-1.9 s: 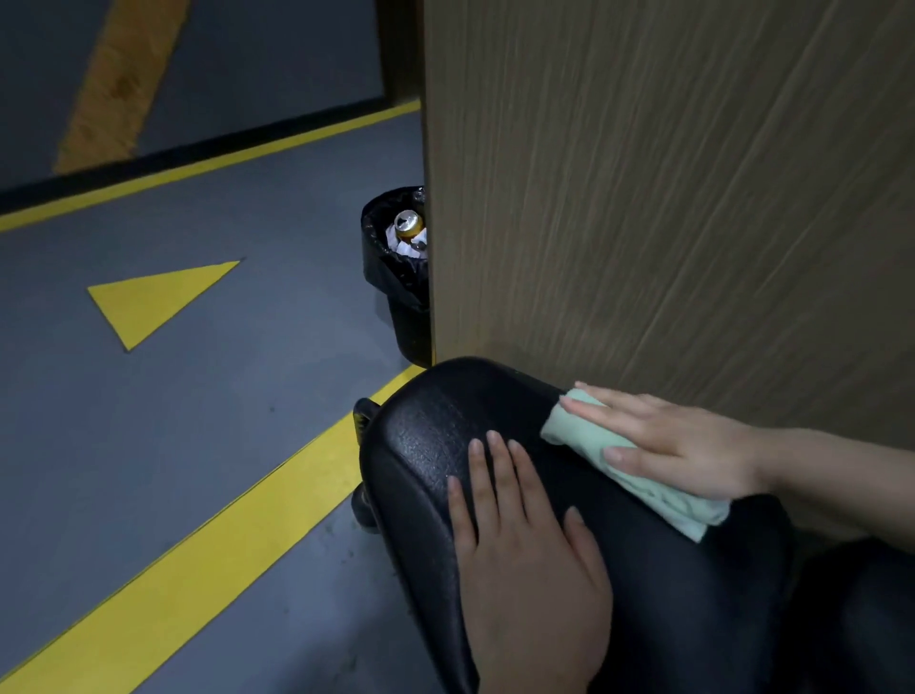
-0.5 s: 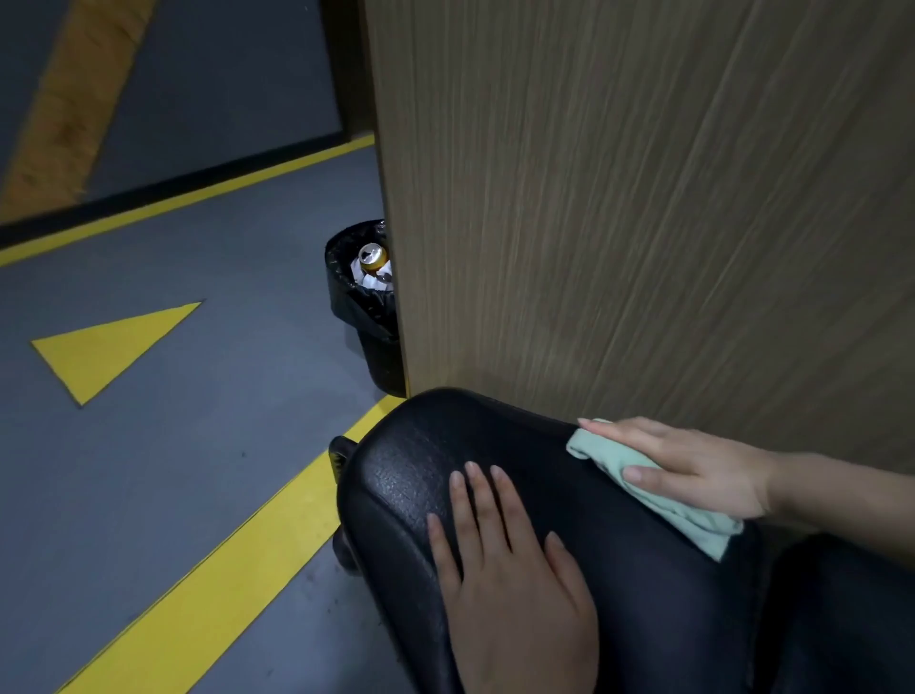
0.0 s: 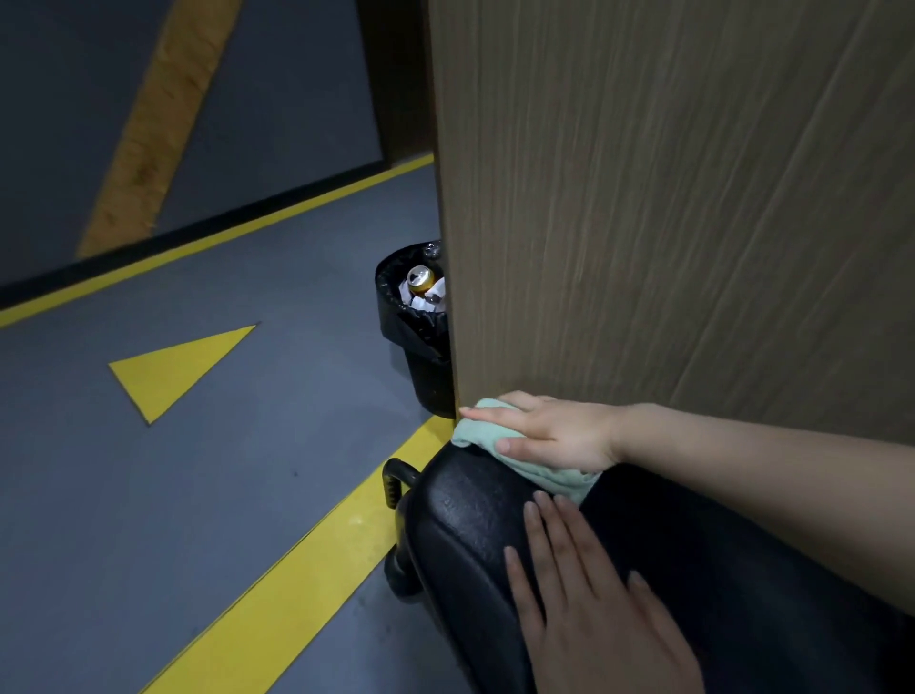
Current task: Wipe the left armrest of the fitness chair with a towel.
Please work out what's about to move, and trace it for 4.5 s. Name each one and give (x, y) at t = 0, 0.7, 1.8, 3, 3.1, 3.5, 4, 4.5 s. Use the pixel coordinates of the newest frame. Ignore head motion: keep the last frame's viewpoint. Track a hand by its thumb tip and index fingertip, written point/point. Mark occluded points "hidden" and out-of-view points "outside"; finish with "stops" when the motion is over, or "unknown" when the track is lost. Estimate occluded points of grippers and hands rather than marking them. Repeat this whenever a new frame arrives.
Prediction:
light green towel: (625, 501) (491, 471) (472, 492) (522, 465) (526, 460) (502, 456) (509, 453) (511, 442)

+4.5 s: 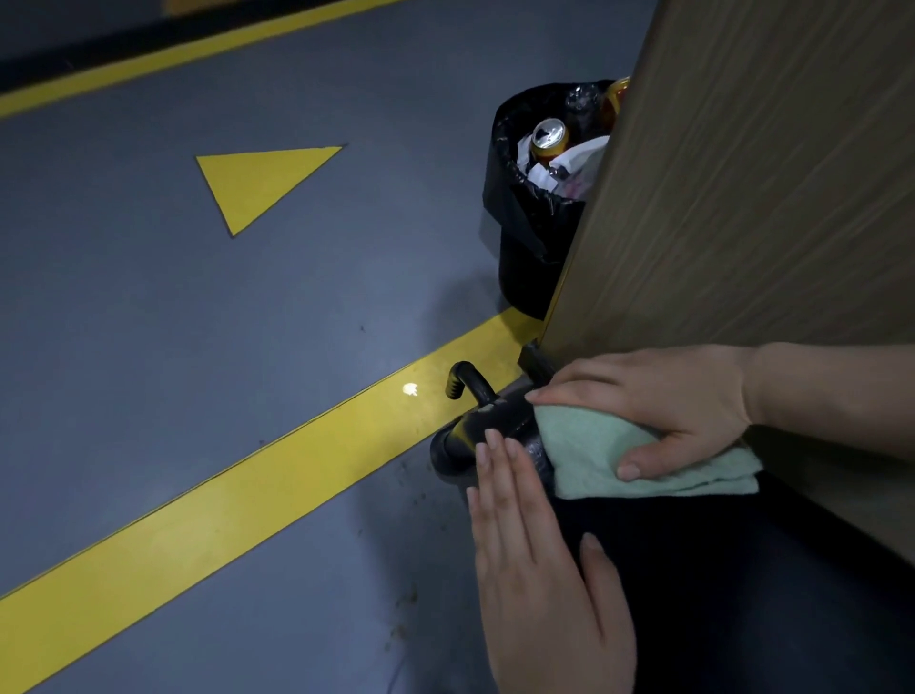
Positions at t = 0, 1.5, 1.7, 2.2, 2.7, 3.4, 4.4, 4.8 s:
light green towel: (640, 446) (643, 457) (614, 454) (618, 466) (584, 474) (632, 518) outside (643, 668)
left hand: (588, 542)/(518, 436) (636, 565)/(507, 473) (625, 563)/(514, 484) (682, 679)/(590, 544) outside/(659, 572) outside/(656, 590) (661, 668)/(637, 547) outside/(689, 520)
right hand: (605, 468)/(524, 382) (612, 476)/(534, 395) (566, 466)/(501, 402) (575, 483)/(503, 402) (533, 507)/(463, 445) (586, 544)/(534, 450) outside (912, 634)/outside

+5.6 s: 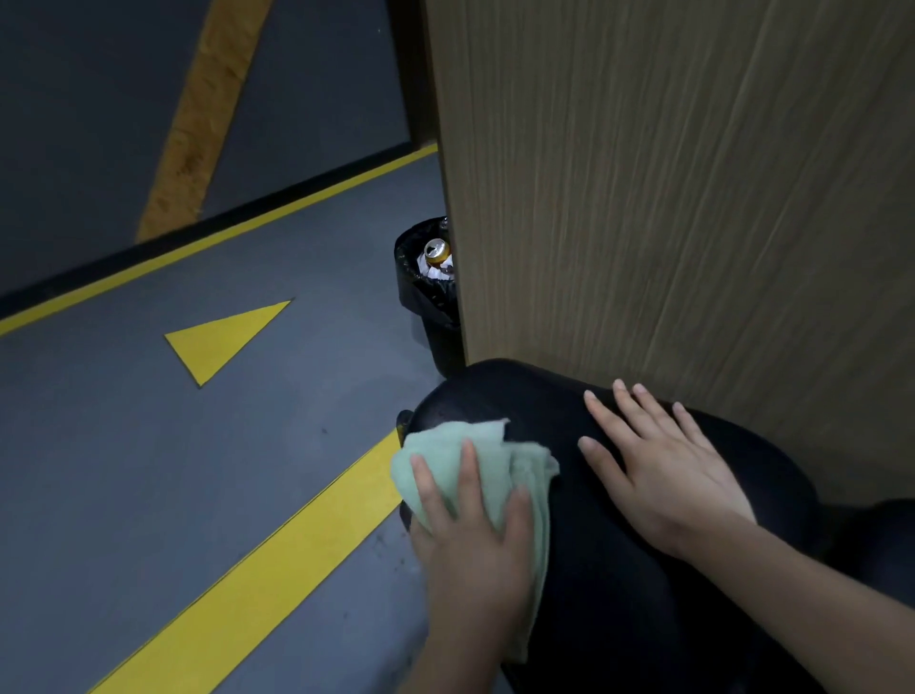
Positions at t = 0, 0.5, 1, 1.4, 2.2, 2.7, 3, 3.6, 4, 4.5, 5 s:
light green towel: (479, 508) (510, 567) (454, 455) (558, 636) (572, 659) (502, 542) (580, 654) outside outside (560, 542) (604, 658)
left hand: (523, 484)/(467, 438) (562, 540)/(484, 479) (479, 422)/(425, 401) (623, 630)/(504, 541) (649, 649)/(549, 545) (528, 516)/(479, 471) (662, 629)/(572, 543) outside/(619, 627) outside/(662, 630) (653, 519)/(579, 445) outside/(692, 662)
right hand: (592, 435)/(590, 378) (593, 430)/(592, 378) (605, 435)/(596, 377) (592, 439)/(596, 386) (623, 483)/(595, 415) (627, 471)/(597, 419) (632, 453)/(604, 421) outside/(912, 640) outside/(900, 624) outside/(900, 627) outside/(889, 624)

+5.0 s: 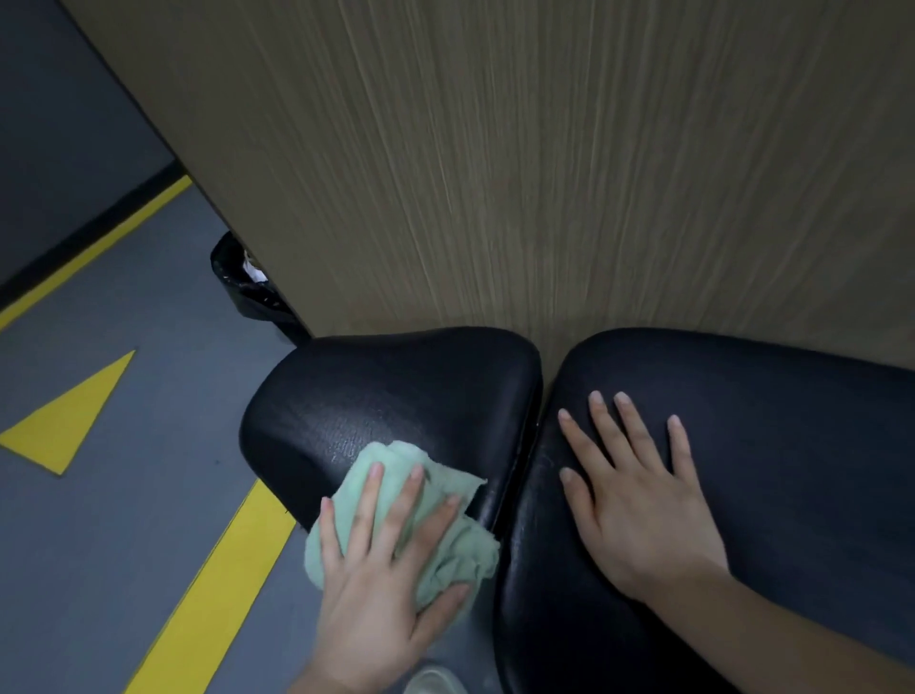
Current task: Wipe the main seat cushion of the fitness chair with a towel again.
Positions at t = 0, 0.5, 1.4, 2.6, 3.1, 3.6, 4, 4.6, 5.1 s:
light green towel: (402, 527) (435, 486) (551, 617) (845, 685) (890, 608) outside outside outside outside
left hand: (468, 585)/(460, 501) (488, 482)/(501, 429) (615, 633)/(576, 545) outside/(877, 546) (717, 547)/(643, 501) (739, 560)/(650, 502) (823, 600)/(725, 519) (849, 594)/(731, 518) (834, 596)/(730, 515)
right hand: (572, 468)/(576, 422) (575, 464)/(564, 395) (786, 560)/(737, 469) outside (821, 604)/(821, 525) outside/(881, 550) outside outside outside

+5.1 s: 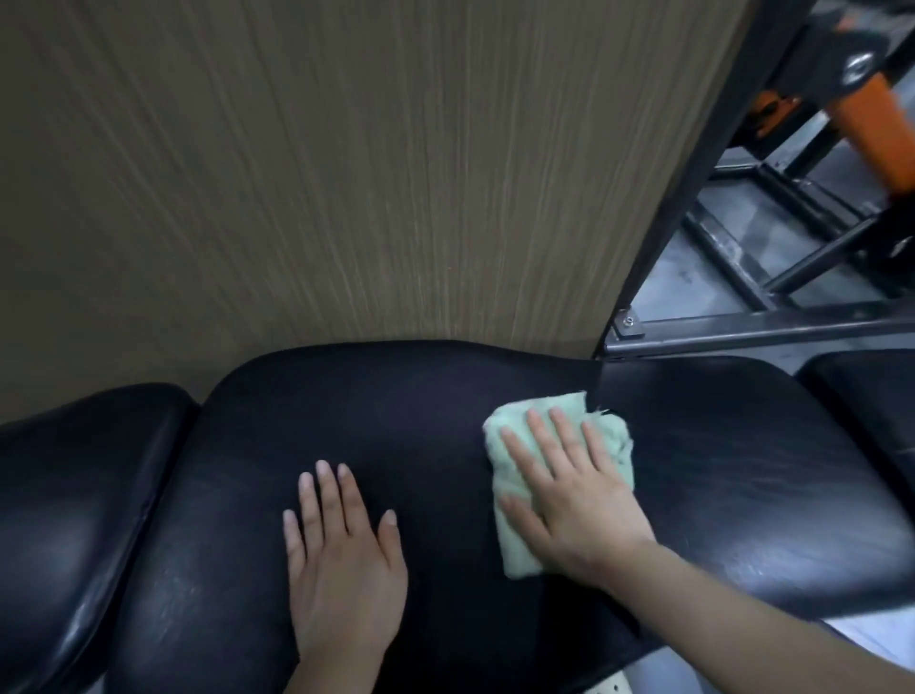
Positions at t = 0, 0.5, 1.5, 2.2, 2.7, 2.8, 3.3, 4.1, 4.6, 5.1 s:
light green towel: (558, 481) (707, 452) (794, 428) (770, 486) (767, 486) (766, 487) (766, 486) (741, 465) (750, 488) (793, 492)
left hand: (379, 512)/(332, 482) (580, 477)/(549, 438) (587, 467)/(554, 427) (594, 472)/(559, 419) (592, 472)/(559, 419) (593, 473)/(558, 421) (760, 384)/(744, 320) (674, 474)/(651, 413) (660, 472)/(636, 421) (668, 479)/(636, 424)
right hand: (505, 490)/(513, 438) (652, 439)/(673, 381) (750, 420)/(742, 366) (727, 494)/(707, 426) (720, 492)/(707, 429) (720, 492)/(706, 430) (720, 493)/(705, 431) (692, 470)/(680, 406) (706, 486)/(698, 431) (754, 509)/(729, 445)

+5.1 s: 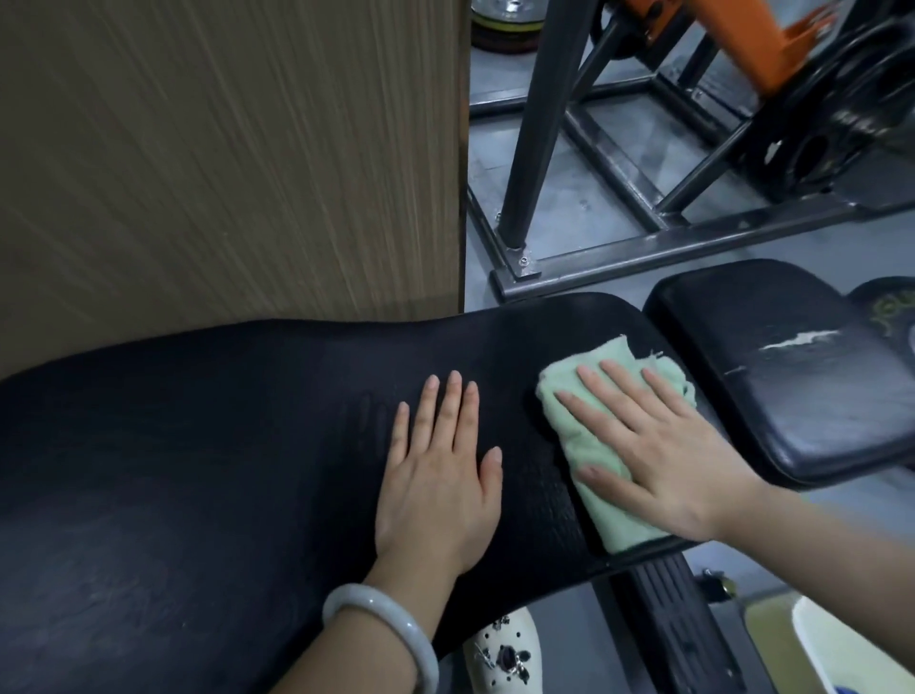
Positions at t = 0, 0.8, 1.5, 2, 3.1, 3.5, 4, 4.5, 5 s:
light green towel: (616, 436) (576, 397) (604, 340) (676, 463) (650, 382) (630, 355) (652, 376) (673, 431) (615, 524)
left hand: (490, 446)/(465, 388) (484, 445)/(461, 392) (486, 442)/(460, 387) (485, 444)/(459, 387) (493, 432)/(463, 394) (493, 430)/(471, 374) (492, 427)/(475, 365) (493, 429)/(473, 371) (483, 441)/(459, 388)
right hand: (576, 463)/(561, 395) (521, 407)/(524, 340) (573, 345)/(559, 285) (626, 461)/(640, 401) (622, 390)/(605, 321) (607, 354)/(600, 294) (612, 376)/(622, 299) (638, 428)/(648, 365) (566, 499)/(618, 457)

